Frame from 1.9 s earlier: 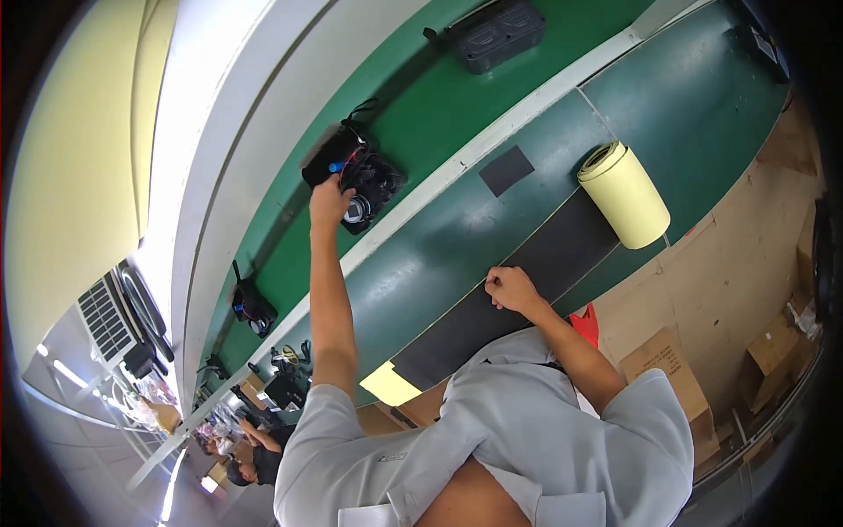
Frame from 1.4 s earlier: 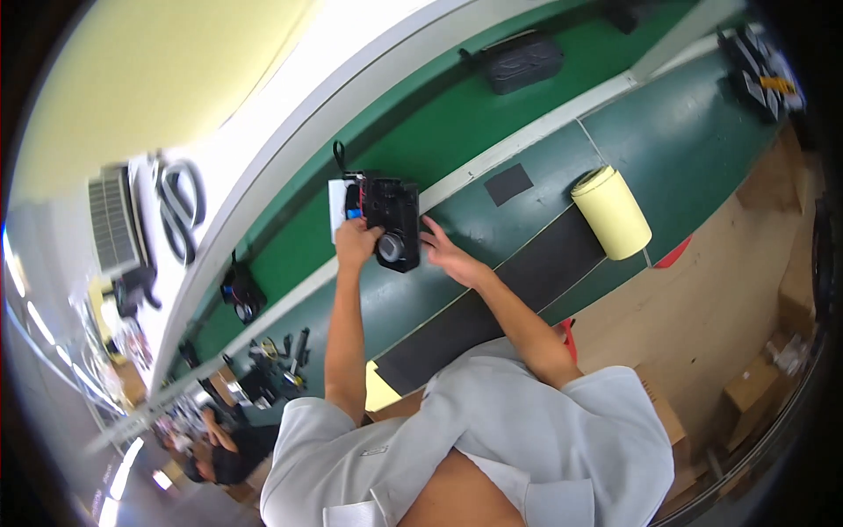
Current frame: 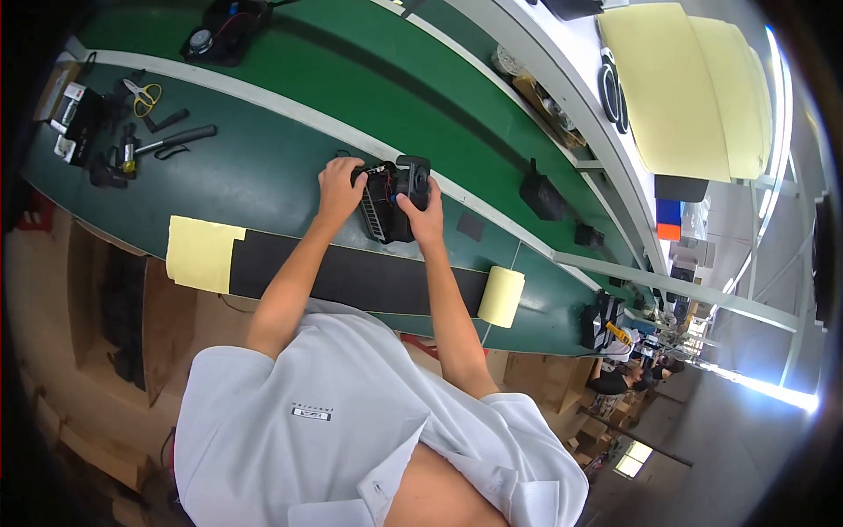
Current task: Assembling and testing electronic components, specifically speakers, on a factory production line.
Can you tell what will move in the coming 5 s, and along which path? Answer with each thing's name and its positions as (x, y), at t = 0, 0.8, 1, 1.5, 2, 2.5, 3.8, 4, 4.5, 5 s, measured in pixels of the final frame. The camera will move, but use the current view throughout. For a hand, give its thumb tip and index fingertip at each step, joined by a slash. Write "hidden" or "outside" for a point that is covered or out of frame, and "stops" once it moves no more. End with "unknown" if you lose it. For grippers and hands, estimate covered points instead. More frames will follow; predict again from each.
black speaker with solar panel: (394, 200) (399, 201) (395, 202) (389, 201) (387, 203) (384, 198) (382, 204) (389, 213) (372, 212) (362, 219)
left hand: (367, 178)/(369, 168) (366, 180)/(362, 176) (365, 180)/(362, 176) (365, 179)/(361, 175) (364, 180)/(360, 174) (360, 184)/(357, 175) (365, 164)/(350, 167) (360, 167)/(350, 168) (364, 167)/(356, 173) (357, 174)/(349, 182)
right hand: (399, 196)/(428, 179) (403, 196)/(431, 180) (403, 199)/(427, 183) (378, 207)/(414, 175) (376, 211)/(413, 177) (370, 214)/(407, 177) (416, 186)/(415, 188) (415, 188)/(411, 189) (394, 193)/(397, 193) (384, 204)/(387, 209)

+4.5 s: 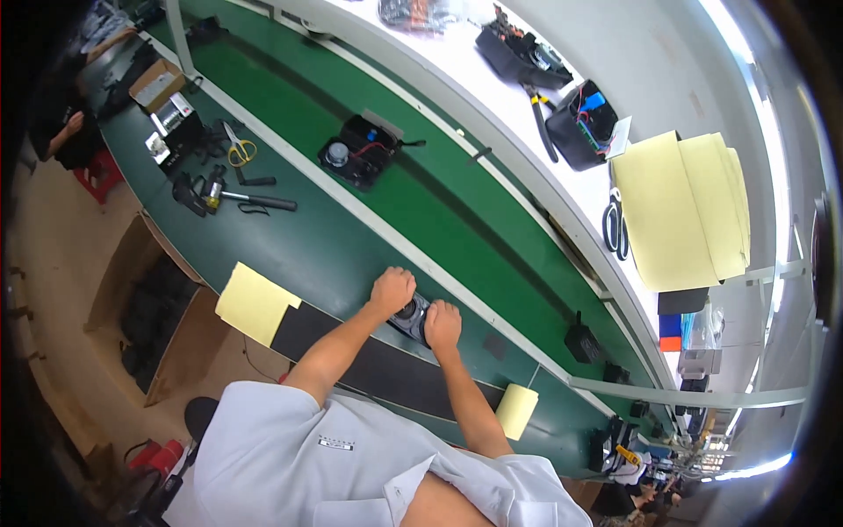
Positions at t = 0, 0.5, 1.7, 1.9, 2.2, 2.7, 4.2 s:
black speaker with solar panel: (414, 318) (428, 319) (435, 336) (431, 347) (491, 289) (532, 275) (539, 289)
left hand: (414, 278)/(406, 281) (407, 283)/(399, 288) (402, 271)/(391, 273) (390, 272)/(382, 273) (295, 287)/(292, 280) (270, 324)/(260, 310) (283, 287)/(284, 285)
right hand: (436, 305)/(438, 306) (425, 313)/(426, 318) (398, 307)/(396, 307) (389, 318)/(387, 318) (438, 283)/(463, 260) (467, 269)/(486, 255) (397, 359)/(405, 357)

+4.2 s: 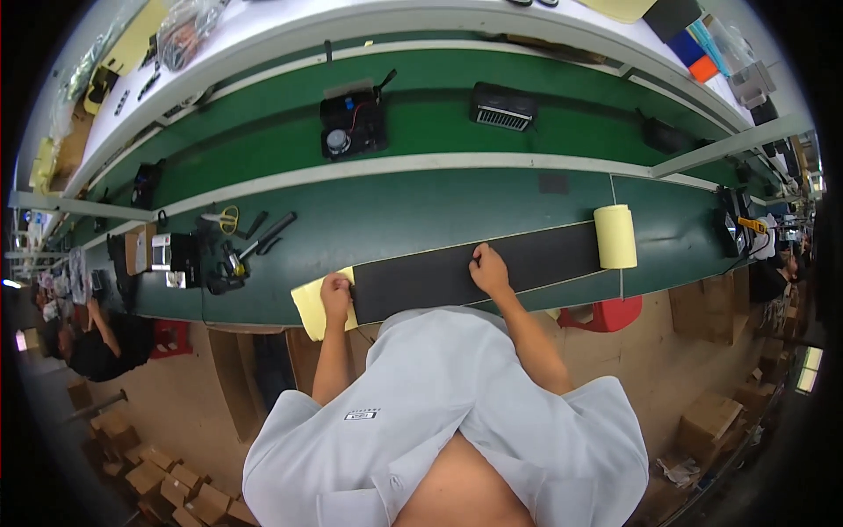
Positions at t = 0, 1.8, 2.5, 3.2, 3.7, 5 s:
black speaker with solar panel: (353, 123) (386, 157) (430, 221) (436, 205) (447, 208) (445, 205)
left hand: (345, 276)/(344, 274) (381, 161)/(374, 158) (403, 225)/(396, 214) (416, 210)/(409, 192) (427, 221)/(412, 196) (443, 248)/(447, 236)
right hand: (478, 262)/(483, 256) (463, 246)/(462, 241) (465, 208)/(448, 214) (462, 178)/(450, 184) (484, 188)/(485, 192) (467, 228)/(472, 202)

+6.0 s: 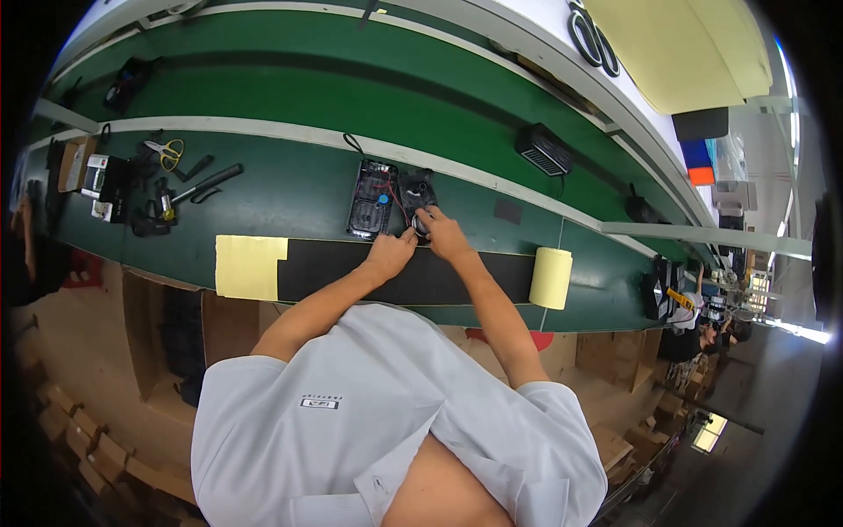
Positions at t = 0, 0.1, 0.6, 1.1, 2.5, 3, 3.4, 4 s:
left hand: (403, 250)/(410, 237) (401, 252)/(407, 240) (400, 253)/(408, 238) (403, 250)/(410, 236) (356, 221)/(347, 211) (348, 206)/(336, 215) (336, 209)/(340, 225) (343, 207)/(361, 219)
right hand: (432, 236)/(419, 210) (431, 241)/(418, 216) (427, 232)/(422, 212) (433, 230)/(427, 211) (443, 205)/(450, 210) (410, 207)/(418, 200) (423, 209)/(400, 212) (448, 196)/(434, 194)

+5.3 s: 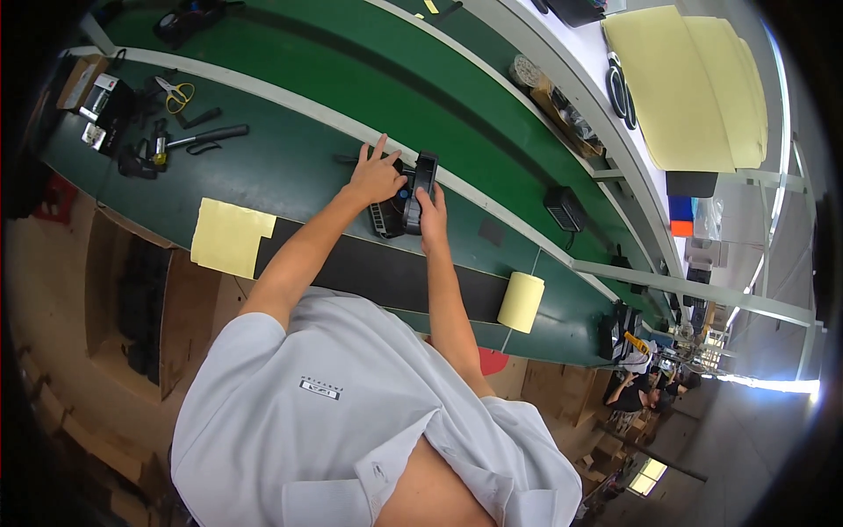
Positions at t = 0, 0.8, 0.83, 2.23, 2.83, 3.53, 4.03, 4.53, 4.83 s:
black speaker with solar panel: (403, 198) (393, 195) (393, 196) (389, 201) (394, 205) (387, 209) (391, 196) (391, 218) (389, 227)
left hand: (401, 181)/(391, 179) (382, 193)/(376, 169) (382, 193)/(376, 168) (365, 160)/(367, 152) (376, 168)/(360, 173) (375, 171)/(369, 176) (376, 172)/(368, 178) (376, 169)/(366, 176) (369, 179)/(360, 184)
right hand: (420, 188)/(430, 180) (390, 202)/(420, 177) (389, 202)/(420, 177) (377, 179)/(390, 162) (422, 196)/(421, 198) (388, 206)/(403, 187) (389, 210)/(403, 185) (386, 205)/(401, 178) (385, 215)/(385, 197)

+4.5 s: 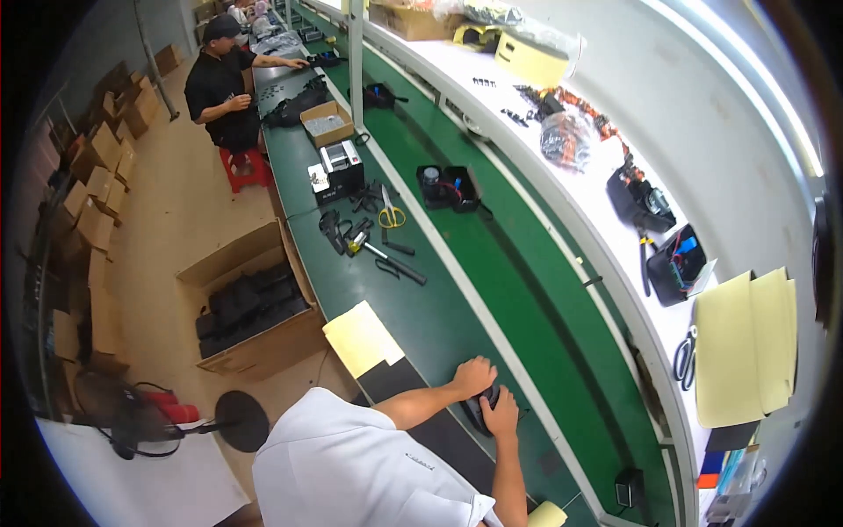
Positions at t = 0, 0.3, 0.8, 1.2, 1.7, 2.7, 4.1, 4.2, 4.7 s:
black speaker with solar panel: (485, 406) (479, 411) (543, 372) (566, 352) stops
left hand: (493, 367)/(483, 368) (484, 371)/(475, 371) (417, 358)/(416, 349) (348, 377)/(346, 370) (374, 366)/(377, 354) (381, 377)/(380, 371) (420, 211)/(417, 201) (438, 200)/(435, 189) (455, 201)/(453, 188)
right hand: (484, 397)/(506, 384) (478, 403)/(485, 392) (534, 376)/(555, 354) (547, 360)/(574, 348) (479, 418)/(479, 420) (436, 436)/(434, 437) (453, 441)/(452, 446) stops

